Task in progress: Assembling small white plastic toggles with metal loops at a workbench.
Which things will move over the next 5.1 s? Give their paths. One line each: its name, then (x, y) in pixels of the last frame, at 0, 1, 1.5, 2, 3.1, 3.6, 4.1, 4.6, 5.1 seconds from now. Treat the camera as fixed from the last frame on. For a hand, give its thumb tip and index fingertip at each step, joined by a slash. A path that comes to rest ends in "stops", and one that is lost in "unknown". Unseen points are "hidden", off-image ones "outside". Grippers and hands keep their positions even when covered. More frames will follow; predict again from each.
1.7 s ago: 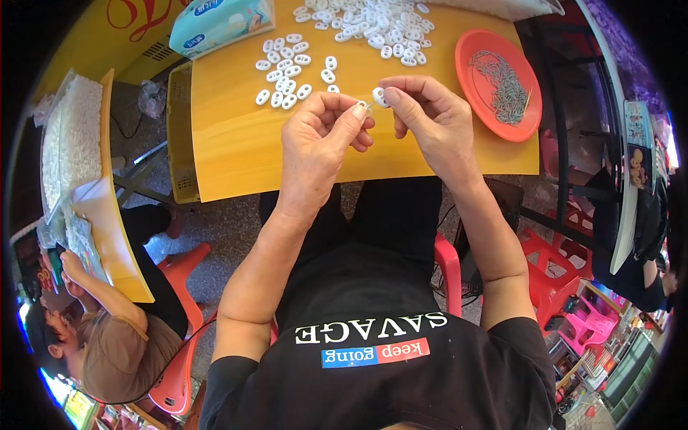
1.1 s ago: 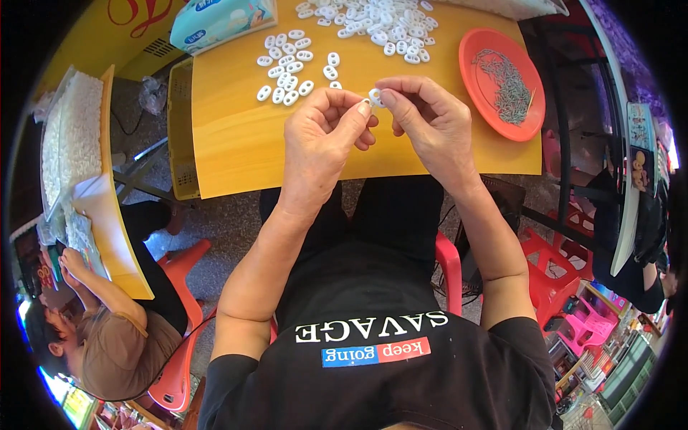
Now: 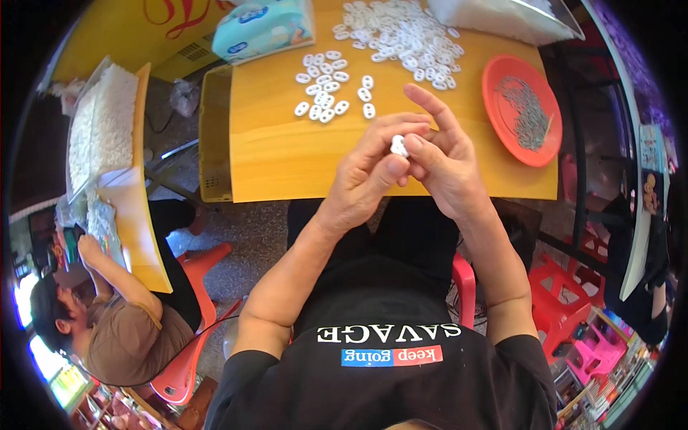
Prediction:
white toggle piece with metal loop: (399, 149) (212, 121) hidden hidden hidden hidden hidden hidden hidden
white oval plastic piece: hidden (437, 83) (421, 100) hidden (376, 101) stops
white oval plastic piece: hidden hidden hidden (445, 89) (396, 116) stops
white oval plastic piece: hidden hidden hidden hidden hidden (393, 83) (379, 80) (377, 86) (377, 86)
left hand: (402, 154)/(420, 130) (203, 112)/(180, 104) (342, 130)/(341, 102) unknown
right hand: (410, 140)/(404, 94) (446, 90)/(448, 78) (430, 112)/(430, 103) (438, 109)/(432, 89) (416, 110)/(406, 86) (404, 97)/(398, 73) (384, 92)/(383, 67) (405, 89)/(394, 65) (390, 85)/(371, 53)

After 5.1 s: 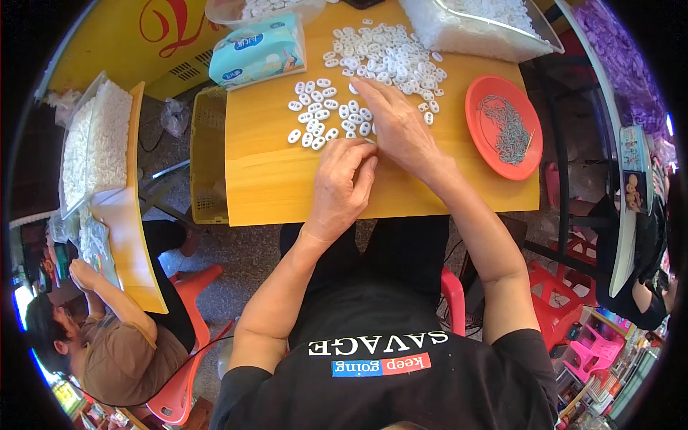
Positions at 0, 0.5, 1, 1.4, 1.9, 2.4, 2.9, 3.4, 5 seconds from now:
small white toggle piece: hidden hidden (424, 107) (424, 107) (424, 107) (425, 108) (412, 139) (408, 143) (425, 183)
left hand: (372, 159)/(374, 150) (387, 168)/(398, 148) (360, 134)/(375, 117) (375, 149)/(385, 126) (370, 151)/(376, 128) (350, 152)/(360, 129) (366, 171)/(375, 154) (384, 165)/(391, 149) (417, 186)/(417, 181)
right hand: (377, 111)/(360, 81) (429, 118)/(419, 98) (440, 147)/(434, 133) (420, 158)/(411, 134) (416, 174)/(415, 134) (433, 133)/(427, 110) (422, 145)/(424, 140) (414, 143)/(410, 125) (501, 127)/(502, 124)

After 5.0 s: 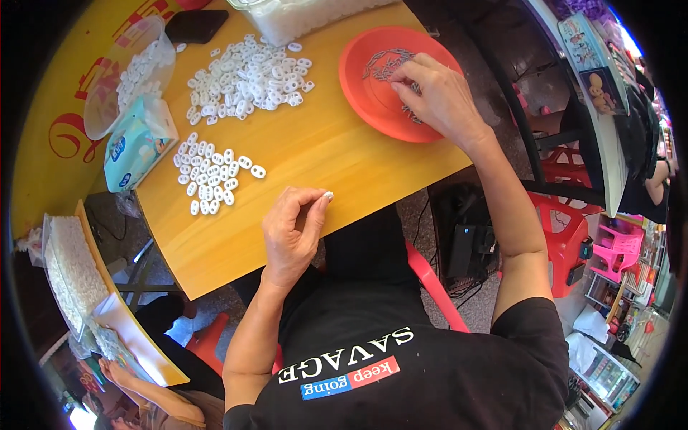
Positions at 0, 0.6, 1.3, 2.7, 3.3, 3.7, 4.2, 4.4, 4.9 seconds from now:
small white toggle piece: (328, 195) (331, 196) (331, 196) (273, 210) (269, 194) (271, 190) (281, 196) stops
small metal loop: hidden hidden hidden (285, 198) (284, 190) (283, 183) (291, 191) stops
left hand: (324, 199)/(321, 195) (327, 200)/(323, 197) (327, 200)/(323, 197) (271, 213)/(274, 202) (274, 198)/(275, 196) (267, 192)/(274, 188) (278, 199)/(282, 193) stops
right hand: (402, 84)/(403, 79) (408, 78)/(410, 73) (380, 88)/(387, 84) (286, 187)/(287, 190) (282, 182)/(285, 180) (289, 174)/(289, 170) (292, 186)/(294, 181) (295, 179)/(300, 173) (293, 182)/(299, 183)

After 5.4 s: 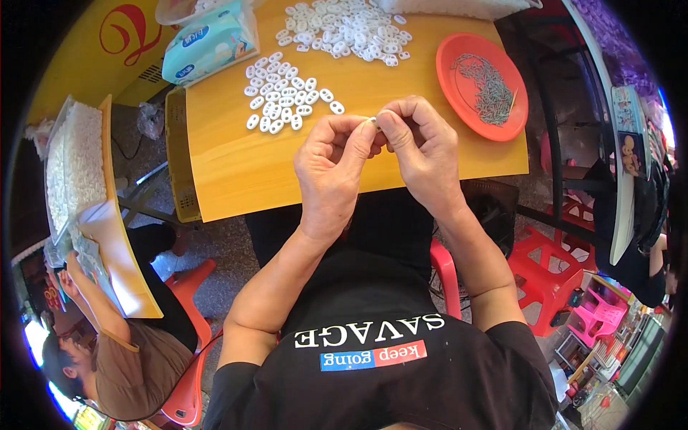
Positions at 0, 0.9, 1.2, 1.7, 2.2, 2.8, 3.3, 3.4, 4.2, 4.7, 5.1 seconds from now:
small white toggle piece: (373, 121) (374, 133) (381, 144) (378, 144) (375, 140) (322, 125) (323, 126) (322, 126) (342, 119) (347, 120) (348, 124)
small metal loop: (377, 125) (381, 136) (387, 143) (384, 145) (379, 142) (329, 123) (330, 124) (329, 124) (348, 122) (355, 121) (356, 122)
white oval plastic piece: hidden hidden hidden hidden hidden hidden hidden (345, 41) (355, 115) (365, 111) (367, 114)
left hand: (369, 126)/(369, 126) (366, 135)/(368, 136) (370, 142)/(376, 145) (374, 146)/(376, 146) (372, 145)/(372, 144) (317, 128)/(320, 127) (318, 129)/(321, 129) (319, 128)/(322, 128) (337, 123)/(340, 120) (340, 126)/(342, 118) (341, 130)/(344, 121)
right hand: (382, 116)/(382, 122) (383, 136)/(398, 130) (386, 143)/(403, 139) (382, 139)/(402, 141) (379, 137)/(395, 142) (367, 57)/(355, 44) (355, 52)/(343, 48) (359, 49)/(350, 42) (372, 115)/(360, 103) (374, 111)/(366, 97) (373, 116)/(365, 97)

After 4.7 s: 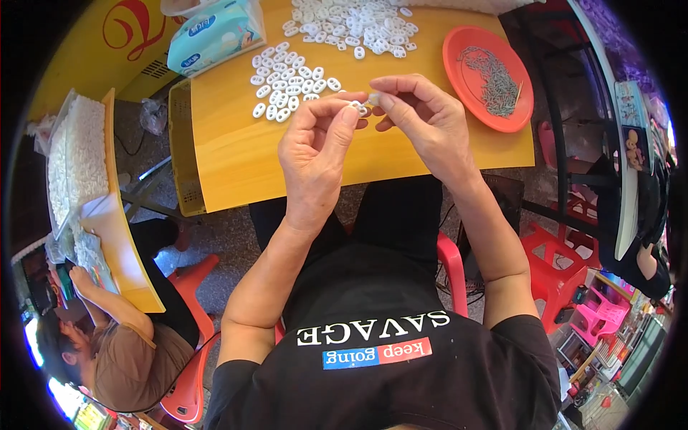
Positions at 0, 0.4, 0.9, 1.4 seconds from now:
left hand: (349, 112)/(350, 104) (350, 116)/(353, 107) (356, 113)/(357, 115) (356, 113)/(357, 117)

